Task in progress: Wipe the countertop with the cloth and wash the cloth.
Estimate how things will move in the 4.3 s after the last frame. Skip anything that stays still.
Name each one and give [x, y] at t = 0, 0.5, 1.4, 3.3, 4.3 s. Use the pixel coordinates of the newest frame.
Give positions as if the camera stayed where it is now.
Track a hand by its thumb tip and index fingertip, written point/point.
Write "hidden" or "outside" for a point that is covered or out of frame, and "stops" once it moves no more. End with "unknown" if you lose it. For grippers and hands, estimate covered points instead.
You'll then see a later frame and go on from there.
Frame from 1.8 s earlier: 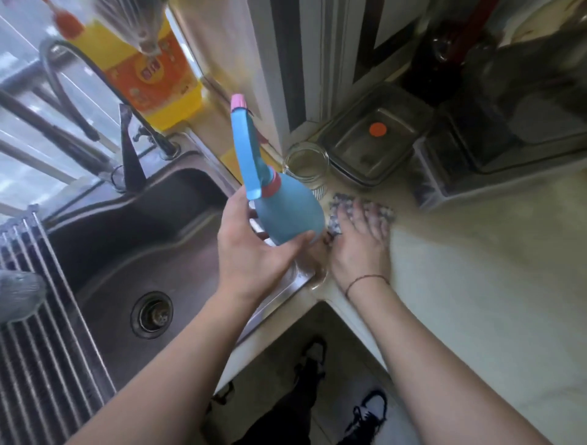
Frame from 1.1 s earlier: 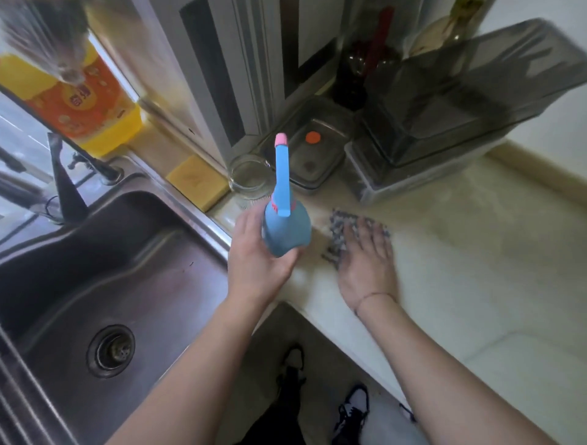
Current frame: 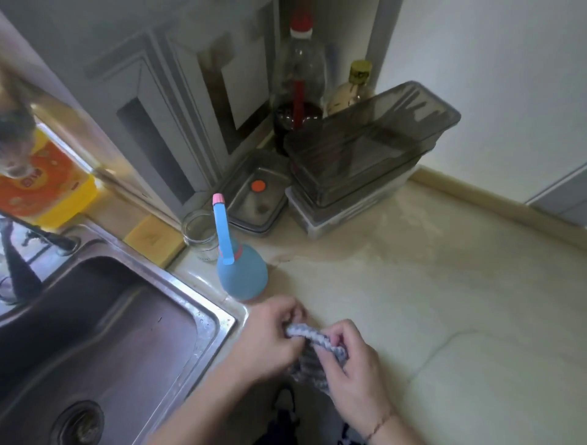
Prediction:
gray and white striped cloth: [314, 350] [313, 305] [335, 326] outside outside
left hand: [293, 337]/[293, 328] [314, 341]/[309, 309] [351, 366]/[335, 338] outside outside
right hand: [317, 346]/[331, 348] [321, 337]/[314, 320] [377, 333]/[365, 336] outside outside

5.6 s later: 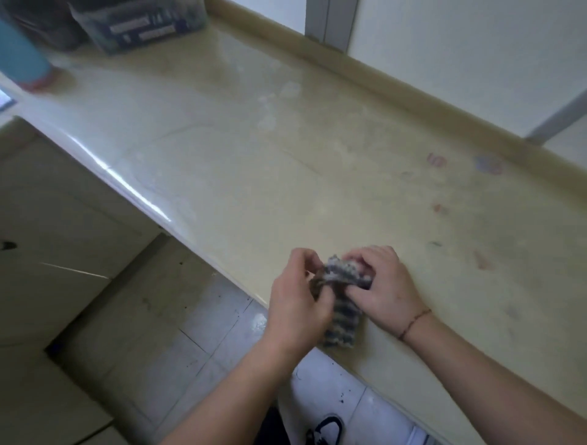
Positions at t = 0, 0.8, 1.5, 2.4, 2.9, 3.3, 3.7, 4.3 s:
gray and white striped cloth: [341, 298] [359, 299] [263, 234] [539, 404] outside outside outside [326, 294]
left hand: [327, 286]/[323, 265] [341, 340]/[339, 318] [261, 264]/[273, 251] outside outside outside outside [306, 314]/[304, 325]
right hand: [353, 288]/[341, 263] [390, 269]/[389, 258] [288, 236]/[269, 224] [576, 415]/[547, 399] outside outside outside [320, 337]/[329, 337]

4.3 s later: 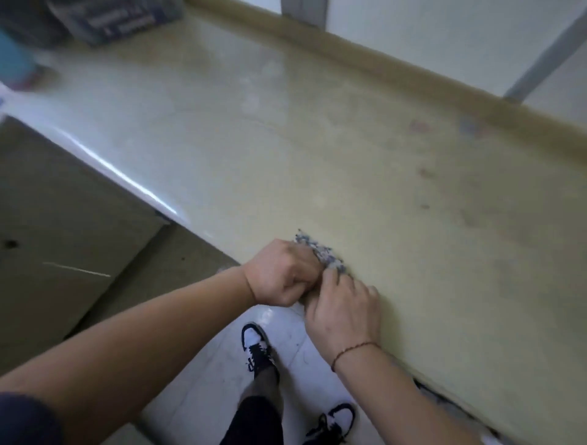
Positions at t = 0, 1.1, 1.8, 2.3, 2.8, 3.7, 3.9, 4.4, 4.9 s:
gray and white striped cloth: [319, 257] [51, 107] [44, 90] [44, 85] [20, 66] [8, 73] [4, 71] [38, 88] [106, 94]
left hand: [300, 277]/[299, 286] [36, 115]/[57, 117] [29, 120]/[46, 106] [21, 84]/[24, 80] [24, 17]/[25, 21] outside outside [21, 78]/[31, 64] [88, 117]/[108, 111]
right hand: [315, 299]/[324, 299] [71, 101]/[66, 102] [57, 114]/[68, 100] [58, 98]/[51, 78] [28, 64]/[54, 99] [18, 90]/[9, 71] [14, 77]/[32, 96] [79, 112]/[90, 109] [94, 121]/[116, 104]

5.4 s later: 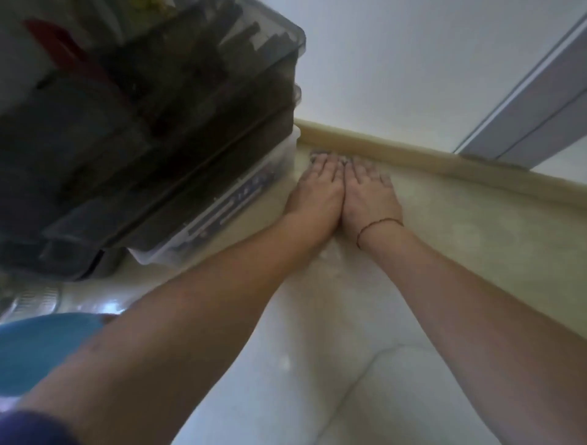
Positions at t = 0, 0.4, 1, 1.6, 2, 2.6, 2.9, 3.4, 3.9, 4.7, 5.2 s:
gray and white striped cloth: [340, 163] [334, 184] outside [324, 189] [334, 219] [256, 443] [203, 400] [323, 238] [397, 224] [457, 318] [498, 208]
left hand: [333, 184]/[339, 151] [326, 201]/[333, 175] outside [323, 200]/[327, 176] [331, 230]/[332, 217] outside/[251, 416] outside/[196, 390] [315, 240]/[310, 206] [391, 237]/[398, 223] [467, 324]/[455, 290] [480, 206]/[482, 204]
right hand: [349, 182]/[349, 151] [347, 199]/[342, 188] outside [340, 194]/[334, 187] [344, 235]/[346, 227] outside/[269, 405] outside/[207, 387] [325, 230]/[306, 202] [398, 232]/[394, 215] [469, 315]/[447, 283] [509, 207]/[496, 200]

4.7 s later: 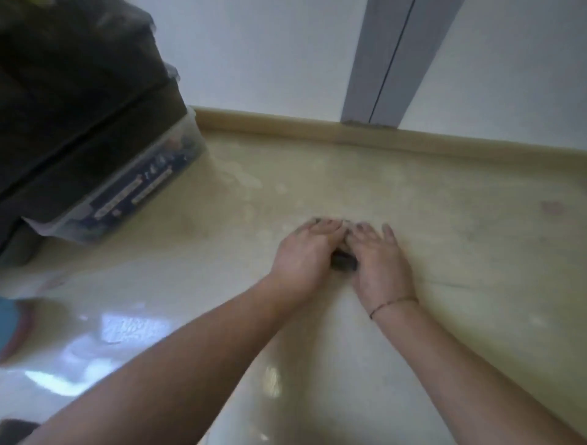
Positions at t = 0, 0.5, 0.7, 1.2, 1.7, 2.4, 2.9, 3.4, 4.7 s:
gray and white striped cloth: [343, 251] [374, 162] [383, 234] outside [459, 222] [478, 283] outside [554, 267] outside
left hand: [345, 251]/[345, 231] [365, 163]/[370, 163] [384, 241]/[385, 233] outside [460, 224]/[458, 209] [476, 293]/[484, 276] outside [554, 275]/[552, 250] outside
right hand: [357, 251]/[343, 230] [386, 160]/[381, 158] [398, 244]/[387, 228] outside [480, 219]/[457, 212] [497, 287]/[476, 271] outside [577, 273]/[545, 258] outside

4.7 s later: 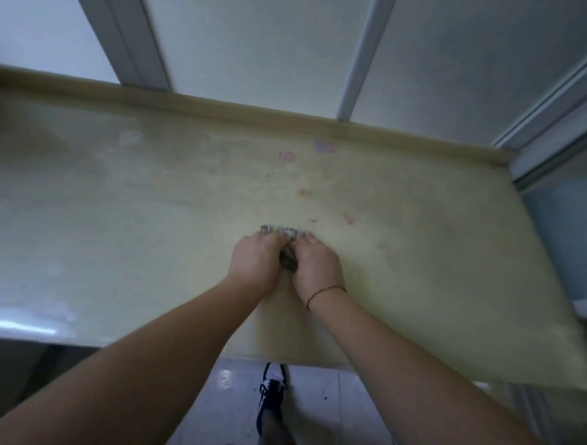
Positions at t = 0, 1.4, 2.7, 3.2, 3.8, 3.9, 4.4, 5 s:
gray and white striped cloth: [287, 248] [350, 150] [422, 339] [411, 173] [429, 164] [432, 178] [458, 340] [491, 285]
left hand: [282, 249]/[290, 239] [349, 143]/[350, 142] [422, 359]/[433, 347] [405, 170]/[407, 170] [421, 161]/[422, 161] [427, 177]/[428, 175] [459, 377]/[468, 356] [490, 291]/[488, 281]
right hand: [299, 255]/[292, 231] [358, 141]/[351, 139] [452, 359]/[418, 334] [418, 164]/[411, 165] [433, 163]/[425, 162] [438, 181]/[429, 175] [486, 365]/[455, 340] [513, 301]/[487, 279]

